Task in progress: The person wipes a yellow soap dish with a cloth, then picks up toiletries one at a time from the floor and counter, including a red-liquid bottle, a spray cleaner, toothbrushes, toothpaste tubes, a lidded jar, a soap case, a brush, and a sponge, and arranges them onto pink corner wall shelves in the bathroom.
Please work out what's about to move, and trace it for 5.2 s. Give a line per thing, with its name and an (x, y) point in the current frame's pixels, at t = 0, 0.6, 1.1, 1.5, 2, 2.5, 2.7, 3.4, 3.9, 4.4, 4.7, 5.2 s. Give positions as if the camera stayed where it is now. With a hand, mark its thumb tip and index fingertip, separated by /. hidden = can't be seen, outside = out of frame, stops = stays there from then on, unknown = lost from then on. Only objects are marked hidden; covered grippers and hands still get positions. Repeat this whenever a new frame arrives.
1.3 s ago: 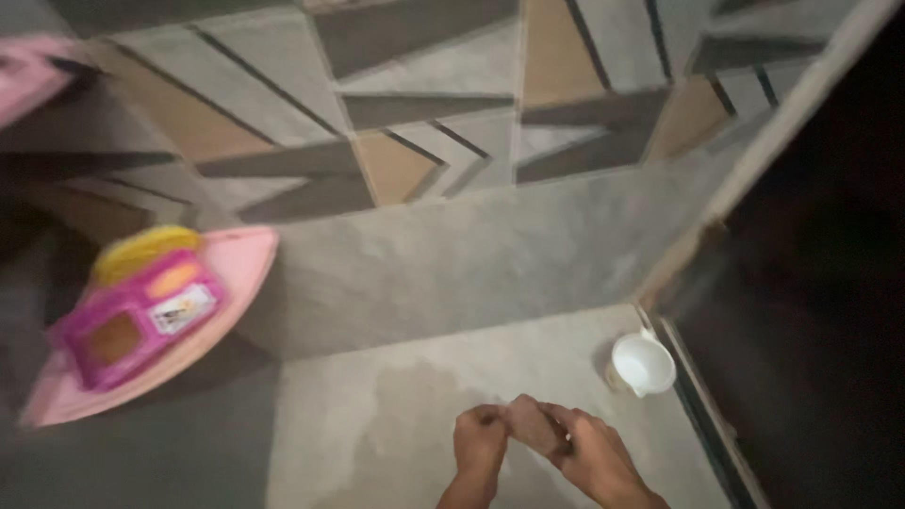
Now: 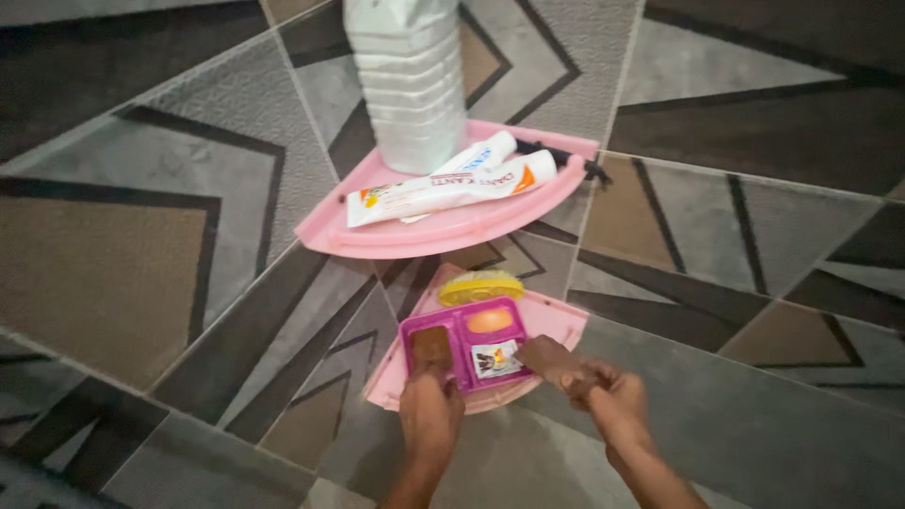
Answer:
flat brown scrub pad: (552, 361) (458, 342) (432, 346) (440, 350) (453, 345) (456, 344) (454, 340) (440, 262) (435, 269) (440, 293) stops
yellow scrub brush: (479, 288) (479, 288) (484, 277) (490, 278) (568, 309) (554, 312) (558, 319) (543, 322) stops
purple soap case with soaps: (465, 345) (465, 345) (465, 345) (465, 345) (465, 345) (465, 345) (465, 345) (465, 332) (460, 330) (460, 332) (458, 334) (451, 368)
left hand: (449, 381)/(443, 370) (450, 346)/(454, 346) (418, 358)/(418, 357) (429, 356)/(427, 355) (437, 351)/(439, 352) (441, 346)/(443, 351) (445, 341)/(445, 341) (411, 327)/(413, 320) (403, 343)/(401, 339) (406, 349)/(402, 344) (405, 354)/(399, 347) (475, 373)/(472, 360)
right hand: (572, 379)/(576, 367) (498, 345)/(491, 330) (527, 289)/(521, 274) (527, 282)/(526, 271) (600, 335)/(600, 320) (583, 353)/(576, 339) (576, 369)/(576, 352) (472, 280)/(473, 260) (482, 282)/(467, 264) (496, 300)/(494, 289) (500, 316)/(491, 301) (554, 401)/(537, 378)

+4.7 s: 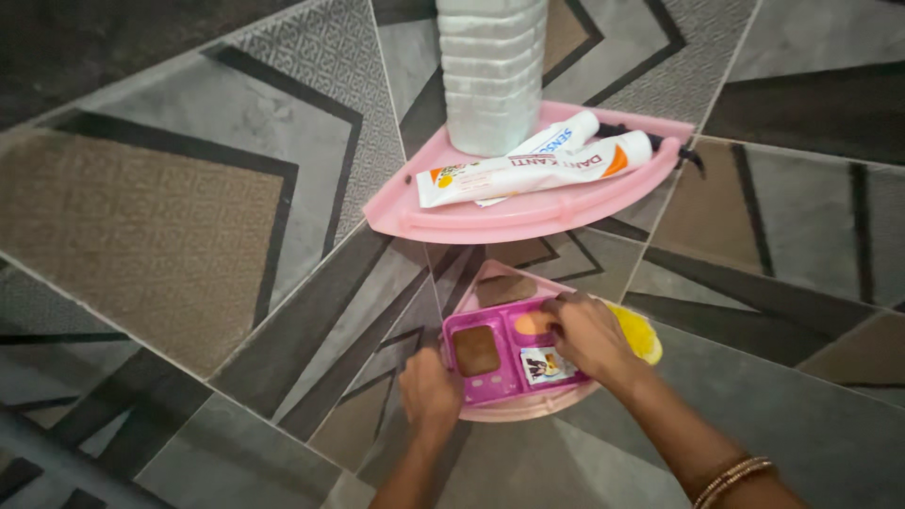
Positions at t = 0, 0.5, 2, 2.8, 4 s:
purple soap case with soaps: (513, 352) (517, 397) stops
white and orange Dant Kanti toothpaste tube: (534, 171) (534, 171) (534, 171) (510, 250) (508, 245)
white and blue Sensodyne toothpaste tube: (552, 143) (552, 143) (552, 143) (543, 199) (530, 265)
left hand: (445, 367)/(439, 359) (532, 397)/(529, 382) outside/(654, 493) (486, 270)/(495, 259) (501, 289)/(502, 261)
right hand: (556, 331)/(544, 313) (626, 434)/(605, 406) outside (610, 240)/(595, 205) (575, 257)/(546, 231)

